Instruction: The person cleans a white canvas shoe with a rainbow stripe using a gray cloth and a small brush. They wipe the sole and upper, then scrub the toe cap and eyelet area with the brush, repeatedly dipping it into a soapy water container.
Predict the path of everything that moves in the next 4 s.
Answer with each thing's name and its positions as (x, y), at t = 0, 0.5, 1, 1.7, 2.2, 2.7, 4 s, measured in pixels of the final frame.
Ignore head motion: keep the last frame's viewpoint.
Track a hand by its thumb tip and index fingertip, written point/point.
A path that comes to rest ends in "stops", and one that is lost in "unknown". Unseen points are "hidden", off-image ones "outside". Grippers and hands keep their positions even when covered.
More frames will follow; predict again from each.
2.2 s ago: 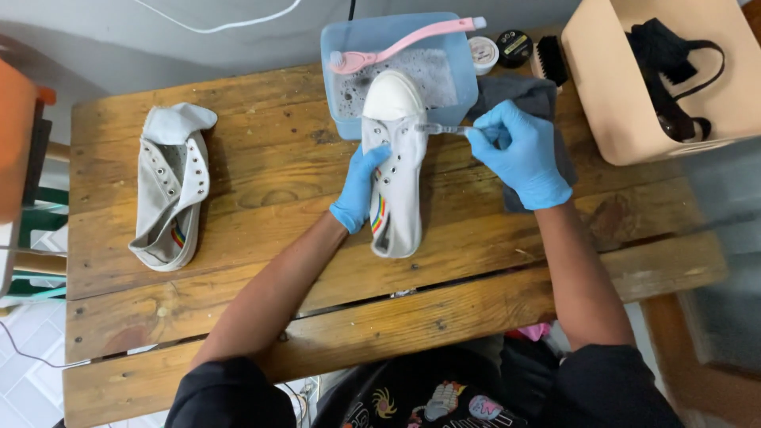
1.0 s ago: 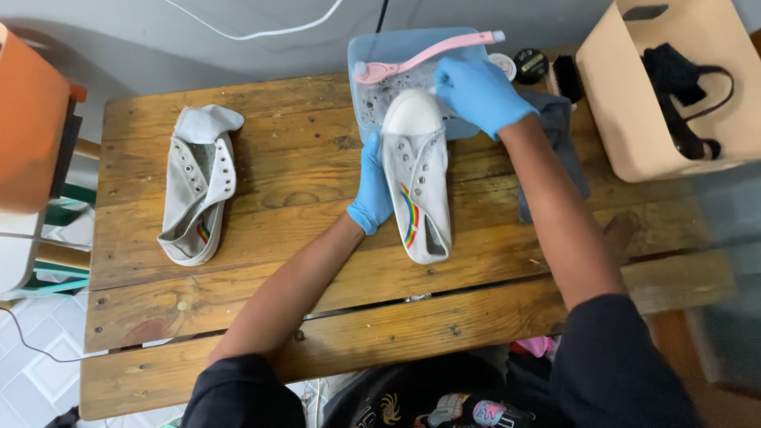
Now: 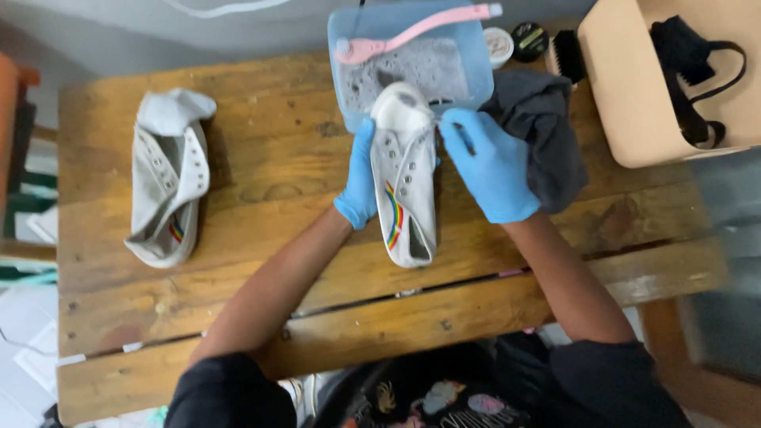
small clear-handled toothbrush: (438, 118) (432, 137) (434, 129) (436, 130) (430, 113) (441, 105) (436, 118)
left hand: (370, 115)/(417, 124) (366, 109)/(414, 119) (370, 106)/(417, 115) (372, 101)/(418, 111) (368, 105)/(412, 108) (374, 110)/(415, 115) (372, 107)/(418, 115)
right hand: (441, 132)/(447, 129) (458, 126)/(461, 136) (451, 125)/(453, 129) (452, 121)/(454, 123) (442, 114)/(444, 117) (438, 116)/(440, 118) (446, 118)/(447, 120)

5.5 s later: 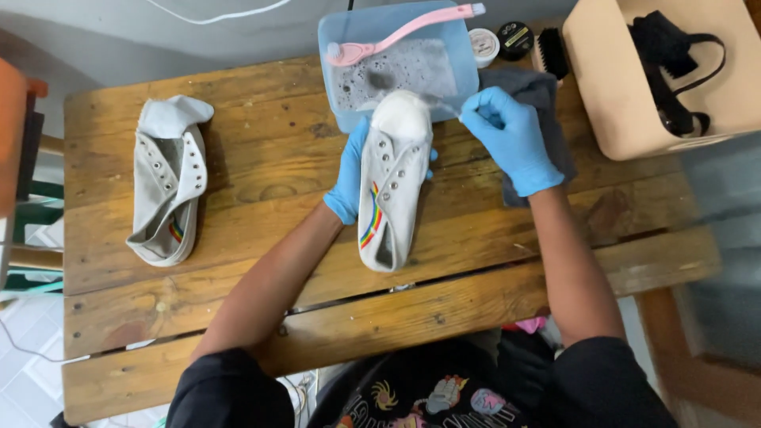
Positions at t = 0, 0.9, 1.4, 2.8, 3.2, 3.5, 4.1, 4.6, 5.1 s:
white canvas shoe with rainbow stripe: (394, 180) (400, 185) (394, 180) (397, 185) (394, 180) (393, 181) (395, 184) (395, 184) (410, 186)
small clear-handled toothbrush: (457, 113) (428, 127) (429, 114) (447, 124) (446, 134) (446, 122) (452, 131) (444, 137) (466, 96)
left hand: (371, 125)/(427, 146) (365, 122)/(403, 125) (364, 119)/(408, 124) (370, 127)/(412, 132) (367, 121)/(410, 129) (365, 124)/(407, 129) (365, 123)/(414, 132) (375, 126)/(425, 141) (391, 148)/(393, 115)
right hand: (462, 123)/(466, 120) (429, 136)/(441, 142) (436, 121)/(445, 132) (455, 120)/(465, 127) (459, 127)/(472, 127) (458, 125)/(467, 124) (466, 127)/(476, 128) (456, 135)/(465, 133) (473, 107)/(478, 105)

